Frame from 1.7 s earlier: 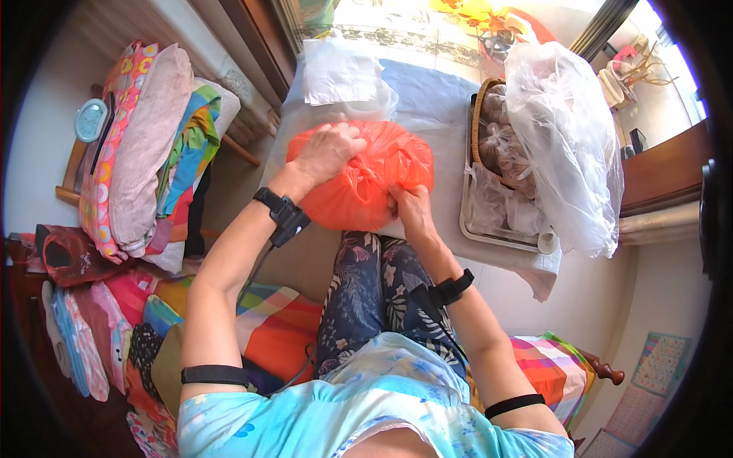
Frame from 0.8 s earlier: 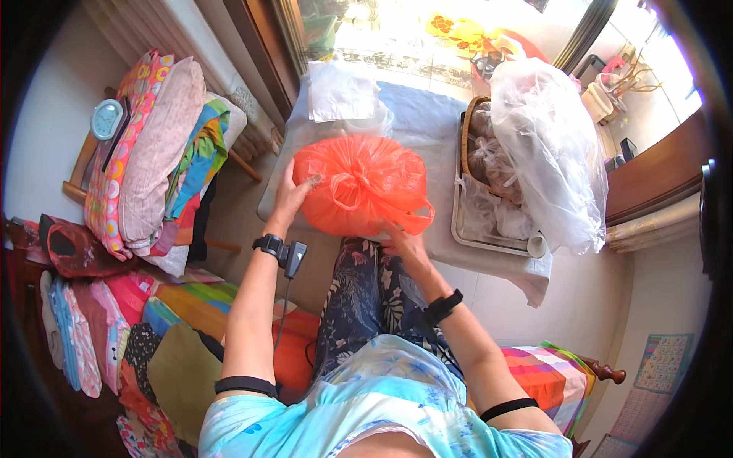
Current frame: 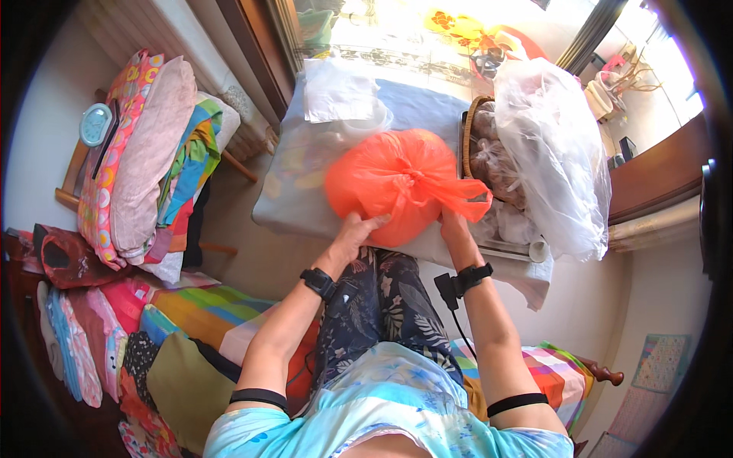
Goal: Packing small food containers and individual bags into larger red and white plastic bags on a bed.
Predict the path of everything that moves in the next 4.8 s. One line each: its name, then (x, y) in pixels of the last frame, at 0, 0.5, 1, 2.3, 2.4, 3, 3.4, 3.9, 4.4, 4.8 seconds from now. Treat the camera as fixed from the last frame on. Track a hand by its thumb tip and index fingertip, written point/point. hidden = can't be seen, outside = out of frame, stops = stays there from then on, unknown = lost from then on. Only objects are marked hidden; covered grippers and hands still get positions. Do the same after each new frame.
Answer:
full red plastic bag: (395, 185) (411, 183) (411, 182) (410, 141) (413, 137) (418, 123) stops
round container in clear bag: (364, 125) (364, 125) (366, 128) (318, 156) (318, 155) (337, 156) (381, 197) (402, 251) (375, 314) (390, 320)
left hand: (388, 216)/(386, 206) (368, 168)/(364, 168) (361, 129)/(343, 138) (292, 164)/(291, 158) (294, 164)/(294, 159) (314, 166)/(311, 161) (361, 203)/(354, 185) (372, 246)/(366, 244) (334, 309)/(333, 304) (348, 312)/(345, 305)
right hand: (440, 192)/(438, 182) (437, 225)/(463, 208) (415, 246)/(449, 228) (429, 171)/(439, 164) (431, 165)/(440, 156) (440, 153)/(449, 147) (392, 206)/(413, 190) (423, 249)/(424, 235) (399, 292)/(401, 275) (419, 291)/(422, 286)

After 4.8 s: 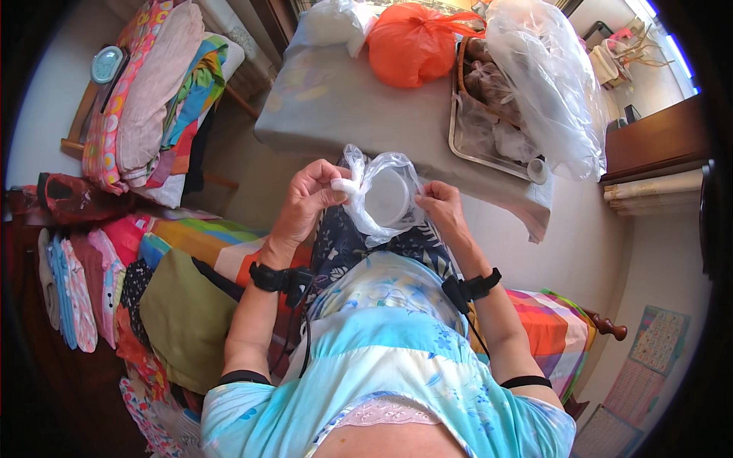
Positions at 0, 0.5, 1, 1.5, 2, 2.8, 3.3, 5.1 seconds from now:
round container in clear bag: (385, 197) (379, 199) (391, 194) (385, 202) (379, 205) (386, 205) (385, 209) (371, 219)
flat folded white plastic bags: (361, 26) (361, 26) (361, 26) (361, 26) (361, 26) (411, 15) (420, 29) (420, 29)
filled white plastic bag with handles: (331, 22) (331, 22) (331, 22) (331, 22) (331, 22) (331, 22) (333, 22) (346, 80)
left hand: (342, 188)/(340, 183) (318, 185)/(311, 170) (402, 185)/(404, 121) (384, 212)/(388, 175) (358, 70)/(339, 62) (412, 31)/(417, 31) (328, 31)/(322, 16) (395, 185)/(398, 168)
right hand: (417, 193)/(420, 190) (435, 191)/(436, 188) (400, 191)/(398, 186) (397, 192)/(403, 176) (395, 205)/(397, 194) (403, 205)/(400, 195) (403, 208)/(401, 198) (386, 204)/(344, 163)

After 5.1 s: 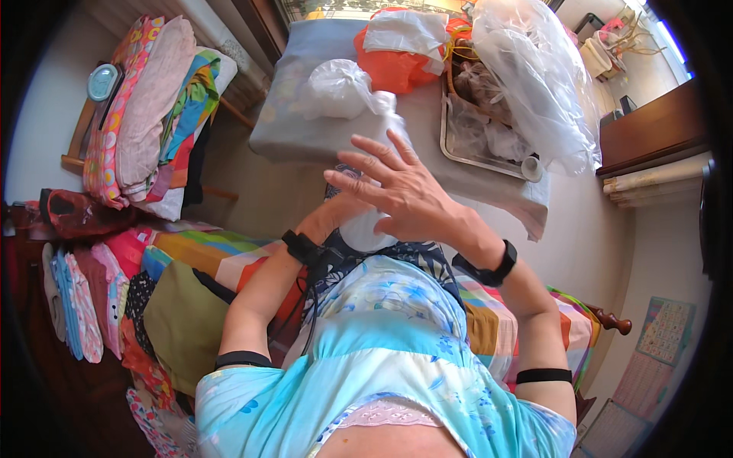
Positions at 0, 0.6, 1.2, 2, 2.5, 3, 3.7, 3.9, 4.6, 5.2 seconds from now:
round container in clear bag: (368, 224) (378, 234) (385, 238) (378, 227) (379, 213) (381, 236) (377, 214) stops
left hand: (390, 191)/(393, 174) (382, 217)/(391, 195) (374, 229)/(386, 208) (353, 188)/(367, 185) (365, 183)/(362, 182) (363, 223)/(362, 220) (362, 193)/(358, 197) (358, 190)/(356, 193) (368, 200)/(363, 205) (371, 218)/(372, 206)
right hand: (380, 210)/(336, 172) (410, 196)/(398, 189) (388, 198)/(372, 193) (375, 194)/(370, 190) (391, 171)/(390, 167) (382, 191)/(384, 189) (383, 188)/(382, 186) (383, 195)/(379, 186) (394, 223)/(384, 198) (382, 215)/(376, 199)

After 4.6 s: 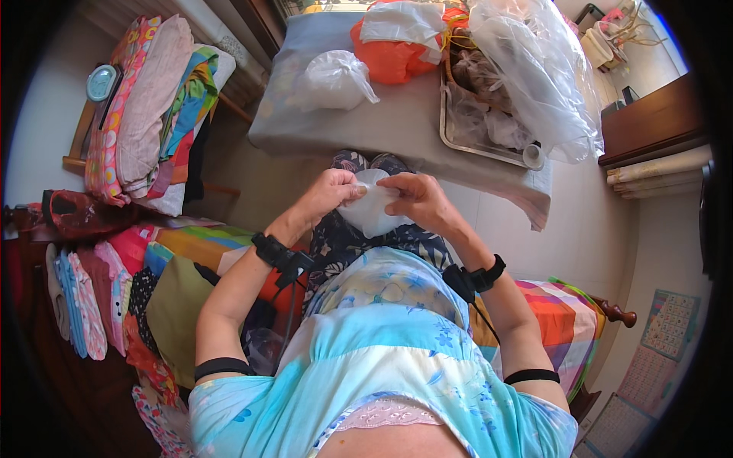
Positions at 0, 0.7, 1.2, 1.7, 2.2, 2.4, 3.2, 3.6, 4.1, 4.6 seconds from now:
left hand: (364, 190)/(359, 195) (368, 209)/(368, 196) (360, 194)/(362, 184) (361, 183)/(364, 179) (367, 187)/(367, 184) (366, 185)/(363, 182) (371, 200)/(366, 192) (359, 202)/(368, 192) (360, 201)/(359, 200) (355, 192)/(356, 198)
right hand: (390, 213)/(379, 187) (378, 205)/(372, 189) (375, 203)/(367, 178) (374, 199)/(373, 180) (374, 208)/(371, 181) (376, 191)/(380, 177) (384, 184)/(386, 175) (385, 186)/(383, 175) (385, 192)/(381, 183) (374, 208)/(361, 198)

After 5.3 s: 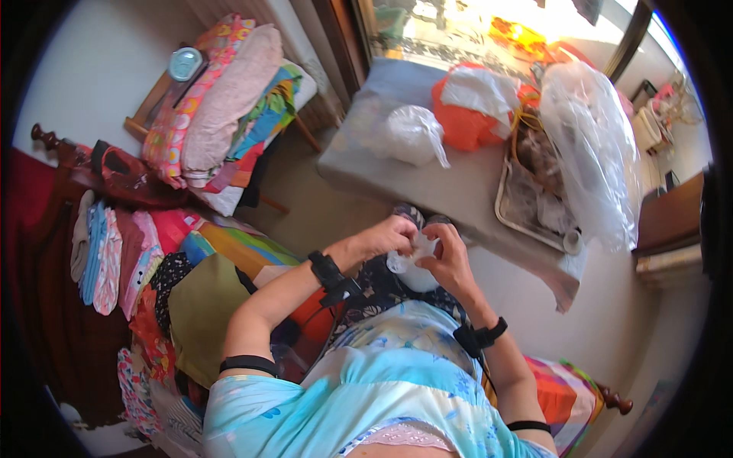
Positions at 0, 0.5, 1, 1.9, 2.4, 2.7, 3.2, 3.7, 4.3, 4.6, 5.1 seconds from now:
left hand: (409, 251)/(418, 248) (419, 240)/(419, 239) (416, 250)/(420, 243) (426, 241)/(428, 235) (427, 248)/(429, 243) (425, 243)/(426, 242) (427, 254)/(427, 252) (435, 251)/(432, 246) (432, 260)/(427, 256) (432, 258)/(427, 250) (413, 189)/(411, 169)
right hand: (421, 262)/(424, 234) (422, 256)/(427, 240) (426, 248)/(432, 242) (438, 247)/(439, 236) (438, 250)/(440, 240) (444, 238)/(440, 239) (443, 242)/(440, 240) (441, 246)/(439, 245) (443, 246)/(440, 246) (444, 246)/(442, 244) (441, 252)/(446, 243)

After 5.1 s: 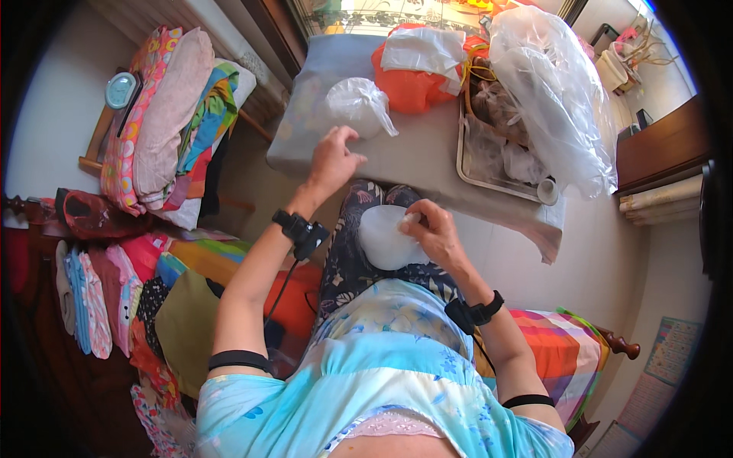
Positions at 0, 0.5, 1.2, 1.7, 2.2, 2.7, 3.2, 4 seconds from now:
round container in clear bag: (389, 237) (439, 133) (443, 145) stops
filled white plastic bag with handles: (356, 108) (359, 108) (370, 202) (389, 238) (388, 238) (385, 236) (391, 222) (387, 195)
left hand: (365, 165)/(359, 145) (365, 117)/(354, 99) (371, 220)/(375, 206) (382, 225)/(382, 223) (382, 233)/(379, 223) (383, 237)/(366, 225) (346, 198)/(340, 199) (293, 104)/(310, 111)
right hand: (404, 226)/(409, 215) (435, 155)/(441, 149) (391, 223)/(387, 204) (401, 237)/(402, 228) (403, 239)/(404, 229) (405, 221)/(415, 214) (453, 194)/(446, 194) (465, 150)/(456, 149)

